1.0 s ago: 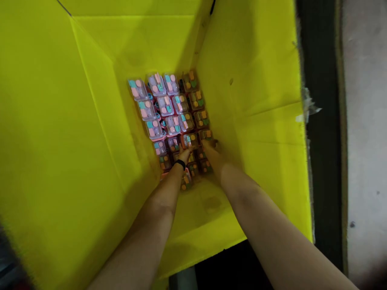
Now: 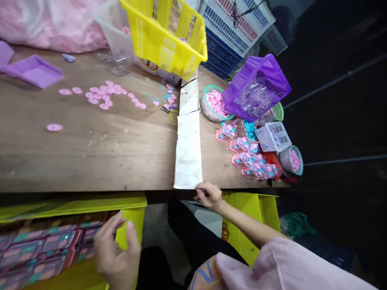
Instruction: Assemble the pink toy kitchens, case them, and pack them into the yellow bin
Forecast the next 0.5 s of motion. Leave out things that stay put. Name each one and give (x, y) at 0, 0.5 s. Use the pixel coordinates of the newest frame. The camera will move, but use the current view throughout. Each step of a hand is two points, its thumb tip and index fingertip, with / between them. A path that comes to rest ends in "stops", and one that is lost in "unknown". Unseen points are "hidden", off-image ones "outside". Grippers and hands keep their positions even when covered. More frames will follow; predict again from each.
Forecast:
left hand: (135, 224)/(122, 215) (228, 165)/(235, 158)
right hand: (200, 191)/(196, 189) (228, 151)/(227, 141)

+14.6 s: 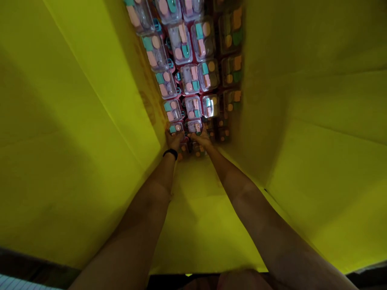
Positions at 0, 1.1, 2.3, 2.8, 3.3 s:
cased pink toy kitchen: (175, 130) (231, 205) hidden hidden hidden
left hand: (185, 131)/(173, 127) (240, 239)/(231, 193) outside outside outside

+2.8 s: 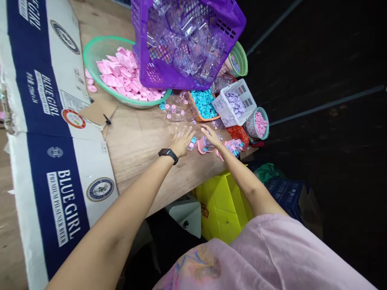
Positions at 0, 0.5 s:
cased pink toy kitchen: (191, 143) (181, 151)
cased pink toy kitchen: (205, 145) (202, 154)
left hand: (186, 150)/(195, 133) (185, 157)/(178, 145)
right hand: (200, 131)/(199, 125) (202, 154)/(205, 148)

